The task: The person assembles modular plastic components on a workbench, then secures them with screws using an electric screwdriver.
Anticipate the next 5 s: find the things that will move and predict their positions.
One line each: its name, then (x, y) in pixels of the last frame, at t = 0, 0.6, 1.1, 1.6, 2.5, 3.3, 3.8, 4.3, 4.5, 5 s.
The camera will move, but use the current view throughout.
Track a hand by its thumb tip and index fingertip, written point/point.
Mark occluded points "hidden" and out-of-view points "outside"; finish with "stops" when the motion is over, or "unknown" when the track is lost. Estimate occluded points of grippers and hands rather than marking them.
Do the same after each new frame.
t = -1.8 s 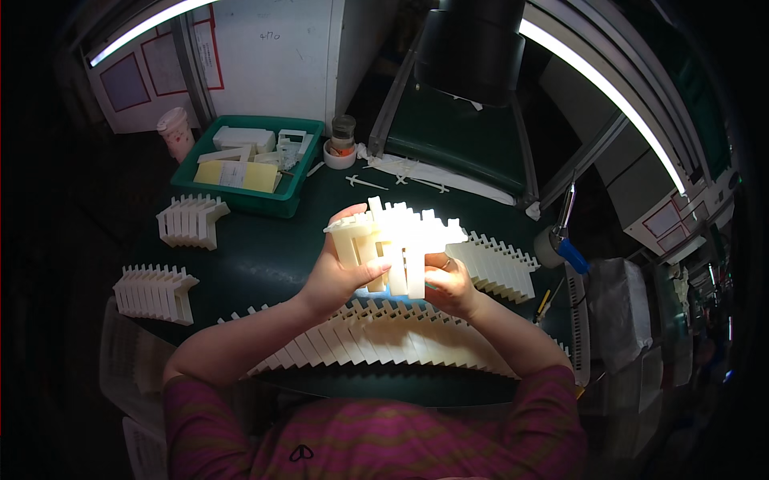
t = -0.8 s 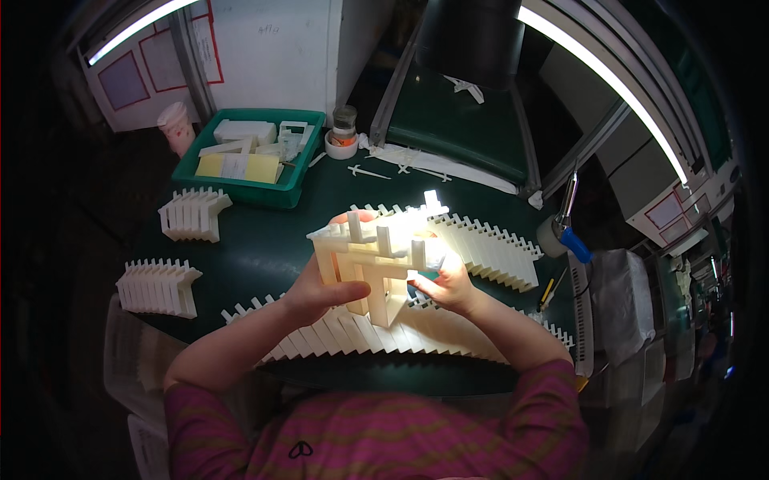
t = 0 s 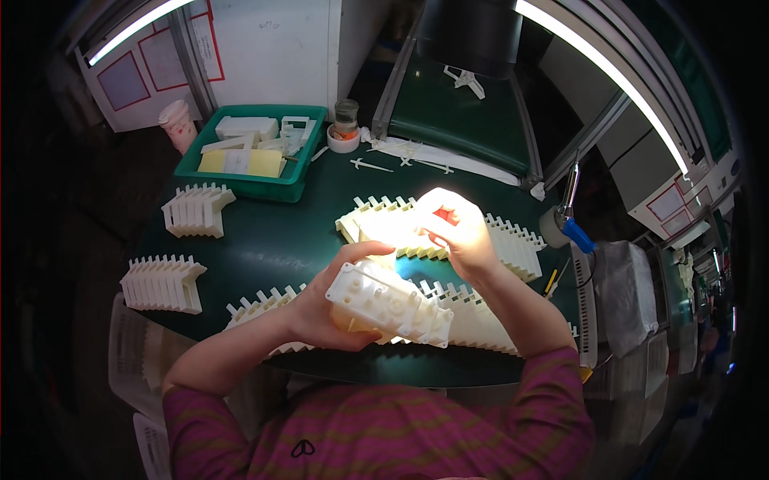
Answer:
small stack of white plastic parts: (384, 305) (320, 215) (296, 207) (292, 205) (294, 203) (308, 202) (323, 175) (191, 293) (198, 356) (216, 342)
shorter row of nested white plastic parts: (451, 236) (451, 236) (451, 236) (451, 236) (451, 236) (444, 235) (444, 208) (438, 207) stops
left hand: (374, 337)/(385, 252) (314, 213)/(313, 208) (296, 207)/(289, 204) (288, 203)/(295, 208) (290, 201)/(297, 205) (312, 201)/(302, 201) (328, 174)/(316, 177) (190, 303)/(187, 284) (200, 361)/(191, 349) (212, 343)/(210, 333)
right hand: (422, 212)/(421, 211) (416, 232)/(406, 239) (379, 261)/(373, 252) (353, 257)/(348, 238) (347, 258)/(345, 241) (532, 252)/(538, 253) (520, 224)/(526, 225) (531, 266)/(526, 255) (485, 302)/(476, 290) (478, 322)/(470, 314)

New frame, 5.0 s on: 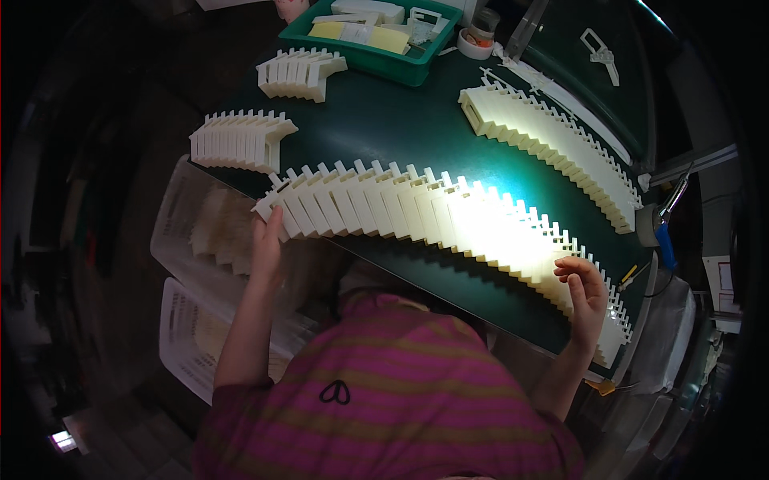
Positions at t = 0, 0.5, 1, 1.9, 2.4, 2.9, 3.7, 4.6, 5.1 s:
small stack of white plastic parts: (284, 209) (280, 200) (304, 170) (346, 162) (342, 167) (342, 167) hidden hidden hidden
long row of nested white plastic parts: (472, 223) (470, 218) (496, 220) (514, 218) (503, 203) stops
chrome power tool with blue handle: (662, 224) (662, 224) (662, 224) (662, 224) (662, 216) (679, 206) (549, 55) (454, 57) (474, 63)
left hand: (278, 210)/(278, 201) (276, 210)/(280, 203) (294, 184)/(286, 177) (325, 172)/(309, 156) (293, 168)/(297, 158) (300, 170)/(305, 156) (323, 173)/(315, 152) (327, 176)/(318, 154) (328, 178)/(319, 154)
right hand: (570, 277)/(566, 264) (636, 347)/(637, 350) (619, 343)/(615, 345) (629, 347)/(624, 348) (670, 252)/(677, 250) (668, 220)/(680, 232) (567, 71)/(585, 31) (467, 69)/(476, 18) (491, 75)/(498, 33)

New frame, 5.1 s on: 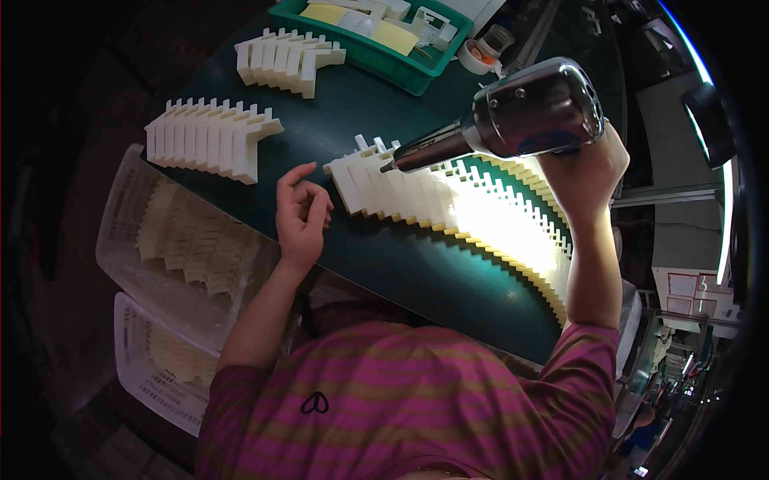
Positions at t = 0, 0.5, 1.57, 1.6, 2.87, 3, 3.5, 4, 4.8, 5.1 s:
chrome power tool with blue handle: (526, 115) (537, 125) (559, 147) (559, 147) (582, 179) (578, 178) (588, 190) (595, 200) (601, 213) (604, 218)
right hand: (533, 127)/(560, 94) (543, 136)/(572, 108) (568, 157)/(598, 131) (570, 159)/(601, 132) (590, 190)/(618, 174) (589, 192)/(616, 177) (604, 207)/(623, 192) (609, 217)/(631, 204) (613, 233)/(639, 217) (613, 241)/(642, 223)

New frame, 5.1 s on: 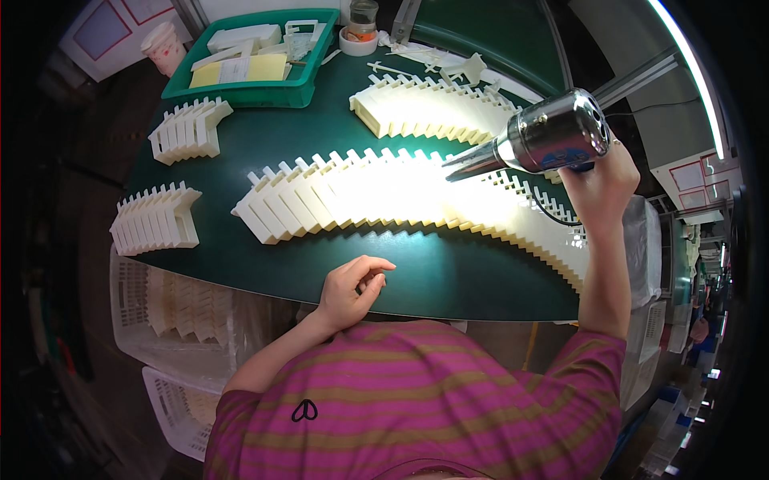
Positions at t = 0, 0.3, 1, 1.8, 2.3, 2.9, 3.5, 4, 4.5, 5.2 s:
chrome power tool with blue handle: (548, 137) (556, 141) (577, 156) (584, 163) (594, 172) (603, 181) (609, 188) (617, 195) (625, 205) (628, 211)
left hand: (379, 277)/(387, 270) (377, 276)/(387, 269) (377, 276)/(387, 269) (380, 274)/(388, 267) (403, 282)/(412, 276) (405, 283)/(414, 276) (403, 281)/(411, 276) (412, 283)/(420, 277) (431, 282)/(440, 277) (431, 281)/(438, 275)
right hand: (562, 158)/(582, 120) (569, 160)/(589, 124) (585, 174)/(608, 144) (592, 184)/(619, 154) (599, 190)/(625, 165) (607, 198)/(633, 179) (612, 206)/(639, 186) (619, 213)/(646, 194) (625, 217)/(650, 202) (627, 222)/(652, 209)

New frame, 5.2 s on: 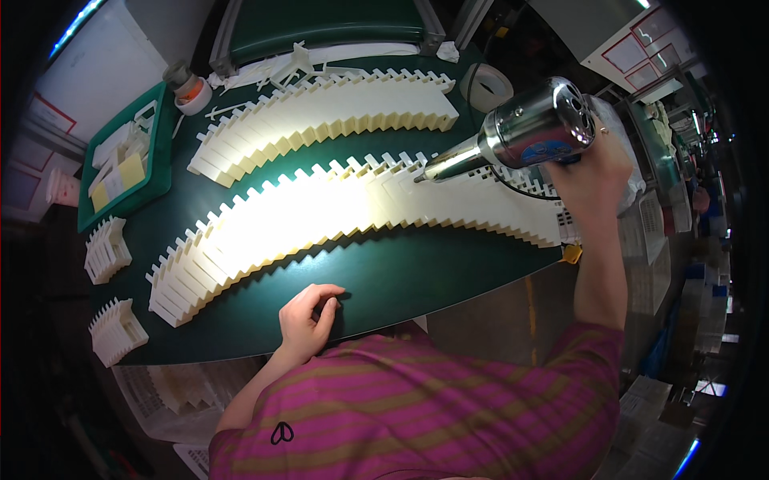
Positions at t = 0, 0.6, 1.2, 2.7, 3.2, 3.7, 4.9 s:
chrome power tool with blue handle: (533, 128) (547, 134) (559, 138) (591, 154) (600, 160) (601, 163) (613, 174)
right hand: (541, 143)/(568, 110) (551, 144)/(582, 110) (567, 151)/(594, 121) (597, 170)/(623, 145) (603, 173)/(633, 145) (611, 180)/(637, 147) (624, 196)/(648, 161)

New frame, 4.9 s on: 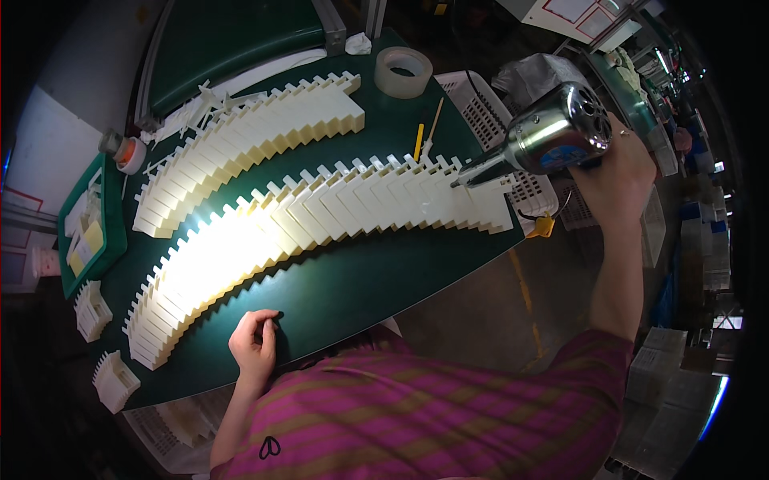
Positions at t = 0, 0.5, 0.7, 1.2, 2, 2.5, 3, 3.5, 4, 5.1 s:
chrome power tool with blue handle: (555, 132) (569, 139) (580, 142) (583, 147) (600, 159) (618, 175) (659, 207) (627, 192) (618, 177) (605, 158)
left hand: (268, 320)/(272, 315) (266, 319)/(272, 315) (266, 320)/(271, 315) (265, 320)/(271, 315) (264, 320)/(270, 315) (279, 311)/(286, 304) (506, 234)/(529, 221) (460, 290)/(488, 276) (419, 304)/(439, 282) (419, 299)/(436, 281)
right hand: (577, 156)/(597, 105) (584, 165)/(608, 116) (591, 166)/(618, 126) (594, 174)/(623, 134) (609, 183)/(636, 152) (624, 196)/(651, 170) (646, 211)/(654, 213) (624, 208)/(641, 208) (615, 196)/(635, 193) (600, 177)/(622, 173)

